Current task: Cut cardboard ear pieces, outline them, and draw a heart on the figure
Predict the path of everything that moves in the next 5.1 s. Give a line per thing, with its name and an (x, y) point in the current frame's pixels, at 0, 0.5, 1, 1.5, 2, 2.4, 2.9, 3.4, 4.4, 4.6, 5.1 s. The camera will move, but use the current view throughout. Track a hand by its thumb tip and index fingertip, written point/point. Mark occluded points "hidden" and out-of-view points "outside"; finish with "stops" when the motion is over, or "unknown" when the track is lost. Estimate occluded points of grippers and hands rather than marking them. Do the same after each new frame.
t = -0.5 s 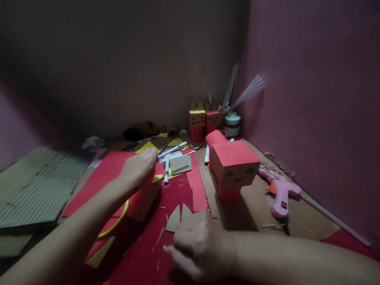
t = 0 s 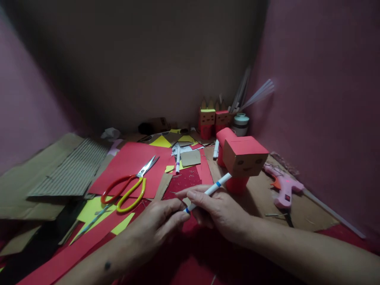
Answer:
white marker with blue band: (209, 192) (223, 213) (225, 196) (223, 199) (225, 202) (225, 202) (224, 203) (224, 203) (223, 201) (222, 201) (226, 200)
right hand: (181, 189)/(179, 203) (196, 206)/(186, 212) (200, 195)/(202, 197) (200, 197)/(204, 201) (199, 198)/(202, 202) (199, 198)/(200, 200) (199, 199)/(201, 201) (199, 198)/(202, 201) (198, 197)/(201, 201) (198, 198)/(200, 201) (200, 197)/(203, 202)

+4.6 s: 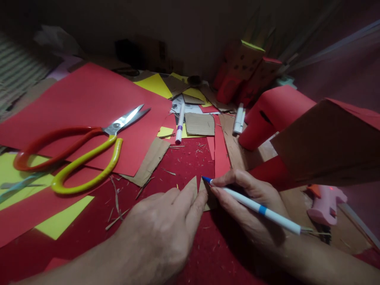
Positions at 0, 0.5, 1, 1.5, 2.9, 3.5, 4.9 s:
white marker with blue band: (252, 205) (259, 205) (253, 204) (252, 204) (260, 205) (255, 203) (267, 206)
left hand: (183, 215)/(206, 186) (181, 216)/(206, 186) (182, 212)/(205, 185) (181, 212)/(206, 185) (190, 213)/(212, 187) (181, 212)/(206, 185) (183, 214)/(206, 187)
right hand: (208, 189)/(212, 195) (212, 188)/(217, 199) (209, 188)/(211, 194) (209, 189)/(212, 194) (212, 188)/(219, 201) (209, 187)/(212, 197) (217, 191)/(228, 205)

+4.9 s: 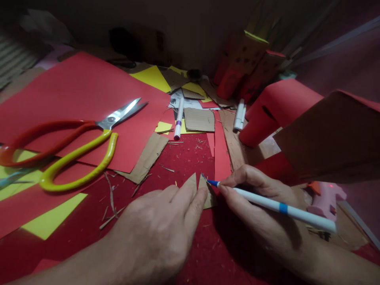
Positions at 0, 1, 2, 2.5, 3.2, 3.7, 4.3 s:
white marker with blue band: (270, 204) (272, 206) (275, 208) (269, 206) (278, 206) stops

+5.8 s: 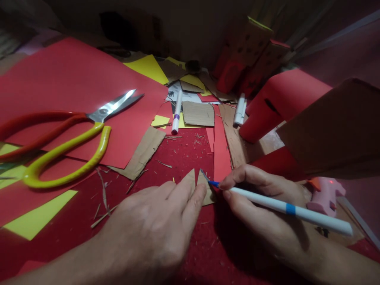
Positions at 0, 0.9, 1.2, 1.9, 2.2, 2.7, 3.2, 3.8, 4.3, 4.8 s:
white marker with blue band: (279, 206) (281, 207) (283, 205) (286, 204) (285, 206) (285, 206) (285, 205) (283, 204) (274, 203) (267, 203)
right hand: (227, 192)/(224, 196) (223, 192)/(228, 200) (224, 190)/(227, 198) (223, 191)/(227, 201) (223, 191)/(228, 201) (225, 191)/(230, 201) (227, 191)/(230, 201) (226, 190)/(228, 199) (220, 184)/(220, 190) (217, 182)/(214, 188)

